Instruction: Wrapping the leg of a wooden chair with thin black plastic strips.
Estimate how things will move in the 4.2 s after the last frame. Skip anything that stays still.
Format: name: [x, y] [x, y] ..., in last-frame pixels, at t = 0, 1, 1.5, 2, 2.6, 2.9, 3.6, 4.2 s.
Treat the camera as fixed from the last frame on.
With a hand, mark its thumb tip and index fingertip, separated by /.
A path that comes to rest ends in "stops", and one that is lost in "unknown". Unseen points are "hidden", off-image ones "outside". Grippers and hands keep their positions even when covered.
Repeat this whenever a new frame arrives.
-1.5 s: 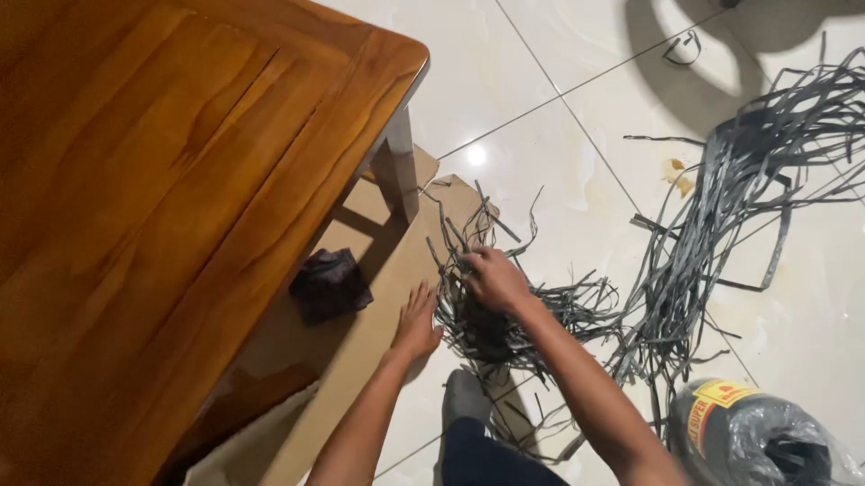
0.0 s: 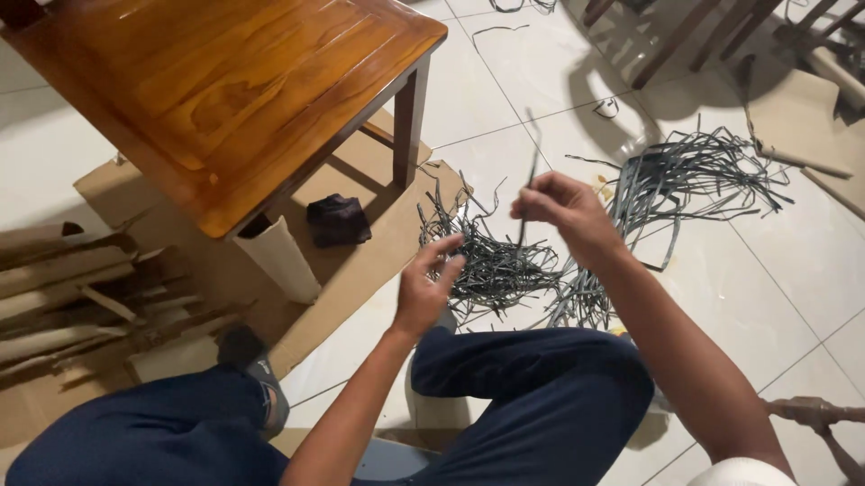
thin black plastic strip: [528, 182] [409, 231] [432, 236] [437, 245] [441, 234] [392, 254] [345, 246] [373, 226]
left hand: [465, 262]/[462, 236] [353, 239]/[360, 236] [374, 248]/[379, 244] [388, 260]/[392, 257] [363, 247]/[370, 240] [415, 252]/[415, 254] [315, 258]/[316, 251] [309, 243]/[292, 233]
right hand: [524, 192]/[525, 191] [491, 212]/[491, 225] [507, 202]/[512, 224] [517, 194]/[522, 227] [528, 189]/[539, 224] [468, 212]/[471, 189] [367, 229]/[379, 222] [379, 222]/[377, 220]

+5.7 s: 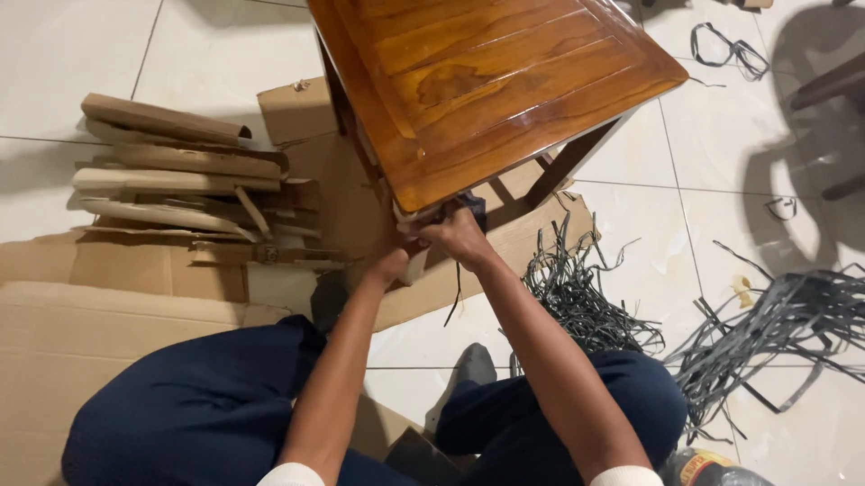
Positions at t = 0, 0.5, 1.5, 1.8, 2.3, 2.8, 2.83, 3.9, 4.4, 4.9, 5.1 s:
thin black plastic strip: [457, 270] [439, 251] [413, 241] [410, 244] [408, 241] [431, 242] [433, 243] [406, 250] [409, 248] stops
left hand: [404, 227]/[413, 217] [386, 197]/[393, 205] [393, 220]/[392, 223] [391, 220]/[392, 222] [390, 229]/[393, 229] [383, 248]/[382, 250] [385, 252]/[386, 256] [409, 266]/[413, 266] [406, 245]/[407, 253] stops
right hand: [415, 238]/[413, 230] [407, 234]/[417, 228] [403, 248]/[407, 242] [402, 245]/[405, 249] [407, 245]/[411, 237] [443, 237]/[445, 232] [450, 238]/[446, 235] [412, 242]/[418, 251] [417, 244]/[421, 246] [417, 251]/[412, 242] [429, 251]/[416, 240]

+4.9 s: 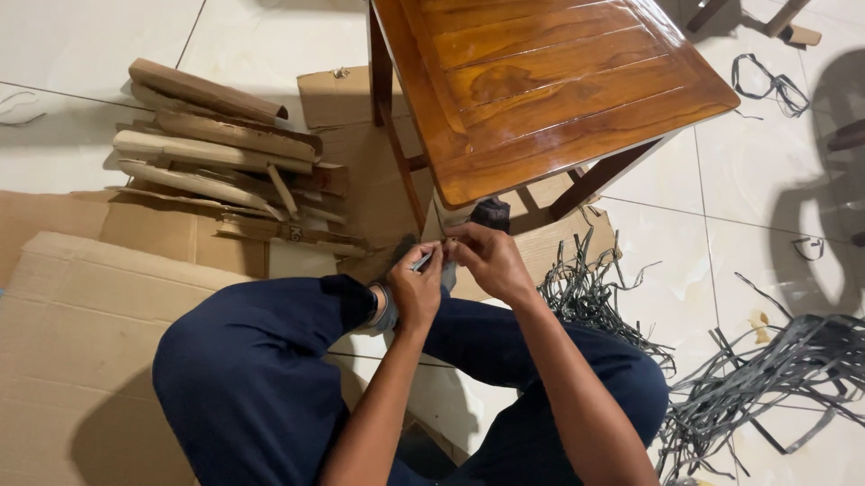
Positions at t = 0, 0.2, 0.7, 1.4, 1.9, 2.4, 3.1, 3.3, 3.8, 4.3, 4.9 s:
thin black plastic strip: [441, 240] [445, 237] [444, 228] [448, 228] [444, 226] [446, 234] [448, 222] stops
left hand: [443, 247]/[442, 248] [443, 242]/[443, 248] [440, 231]/[435, 241] [444, 229]/[444, 228] [443, 235]/[441, 232] [440, 254]/[441, 248] [423, 225]/[422, 225] [425, 217]/[424, 220] [424, 214]/[423, 221] [422, 213]/[423, 220] [431, 230]/[427, 223]
right hand: [450, 246]/[446, 237] [462, 248]/[450, 236] [455, 238]/[450, 237] [457, 234]/[457, 235] [455, 237]/[450, 235] [459, 243]/[454, 240] [477, 234]/[473, 230] [476, 235]/[474, 231] [471, 253]/[464, 239] [466, 259]/[458, 246] [467, 244]/[459, 238]

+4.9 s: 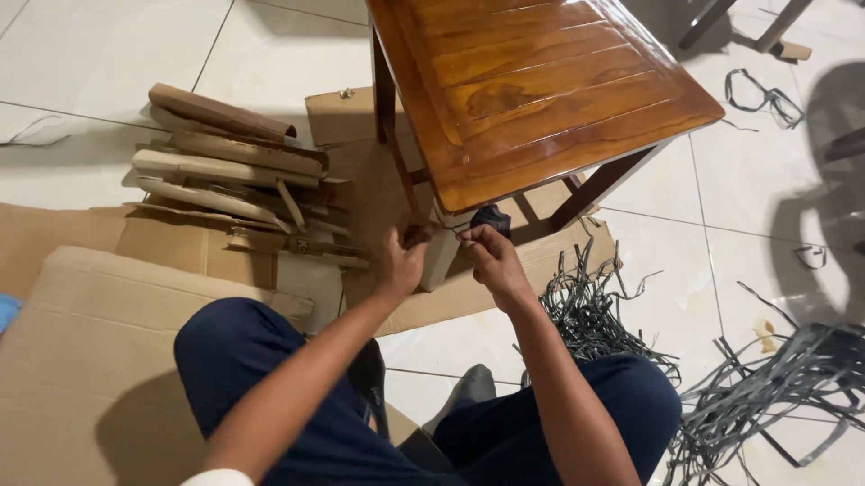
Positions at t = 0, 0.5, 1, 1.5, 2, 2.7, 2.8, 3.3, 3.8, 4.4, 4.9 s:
left hand: [432, 233]/[429, 227] [422, 241]/[411, 245] [418, 226]/[418, 230] [437, 237]/[434, 235] [440, 231]/[436, 242] [437, 229]/[437, 241] [437, 230]/[439, 243] [439, 235]/[438, 232] stops
right hand: [467, 245]/[459, 239] [468, 245]/[460, 240] [462, 242]/[458, 235] [443, 246]/[439, 238] [446, 238]/[443, 237] [449, 236]/[446, 234] stops

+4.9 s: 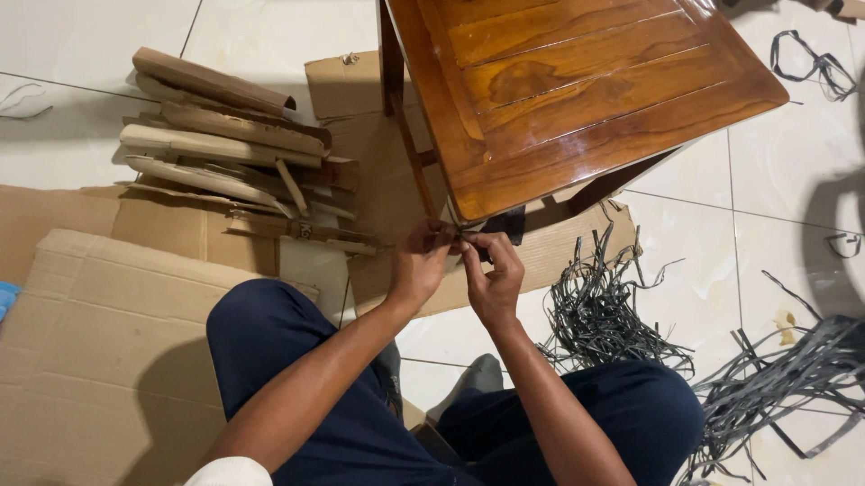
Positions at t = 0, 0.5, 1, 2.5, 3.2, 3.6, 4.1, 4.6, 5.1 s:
left hand: [459, 236]/[458, 239] [459, 237]/[458, 235] [450, 245]/[445, 244] [447, 224]/[449, 236] [433, 232]/[441, 244] [469, 296]/[465, 292] [471, 350]/[470, 342] [475, 354]/[473, 346] [478, 352]/[477, 345]
right hand: [465, 242]/[465, 239] [463, 242]/[465, 240] [461, 245]/[457, 241] [476, 247]/[477, 246] [452, 275]/[454, 275] [485, 312]/[484, 306] [507, 350]/[511, 341] [566, 344]/[575, 341] [565, 351]/[564, 342]

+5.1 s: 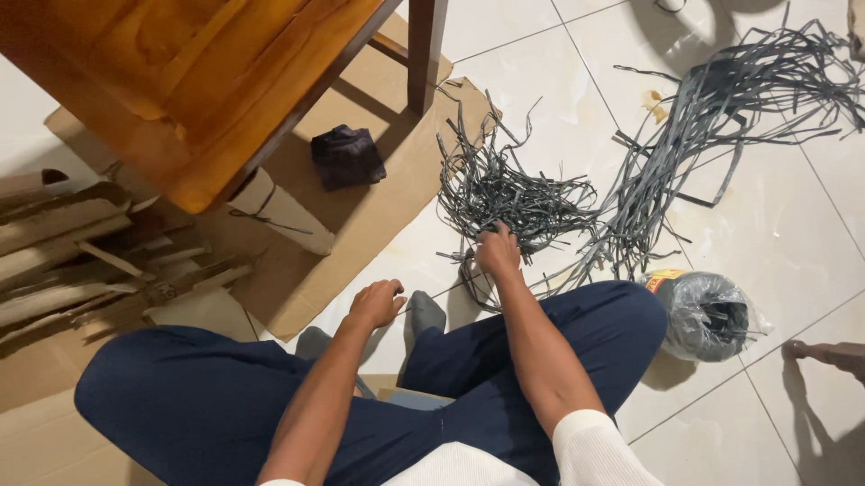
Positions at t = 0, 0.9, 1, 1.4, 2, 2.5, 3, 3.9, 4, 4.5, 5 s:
thin black plastic strip: hidden [416, 215] [415, 232] [389, 245] [400, 207] [350, 205] [341, 220] [303, 271] [305, 270] [303, 259] [301, 263]
left hand: [401, 299]/[400, 292] [404, 230]/[415, 230] [410, 232]/[412, 225] [387, 235]/[386, 235] [270, 228]/[279, 233] [238, 177]/[239, 158] [261, 188]/[272, 175] [280, 247]/[284, 245] [288, 260]/[291, 257] [295, 249]/[297, 252] [303, 249]/[301, 245]
right hand: [483, 249]/[480, 241] [424, 231]/[423, 223] [418, 242]/[417, 237] [403, 264]/[404, 260] [376, 186]/[376, 183] [325, 187]/[314, 180] [318, 197]/[313, 186] [327, 215]/[330, 216] [327, 224]/[328, 224] [301, 255]/[303, 253] [299, 270]/[296, 270]

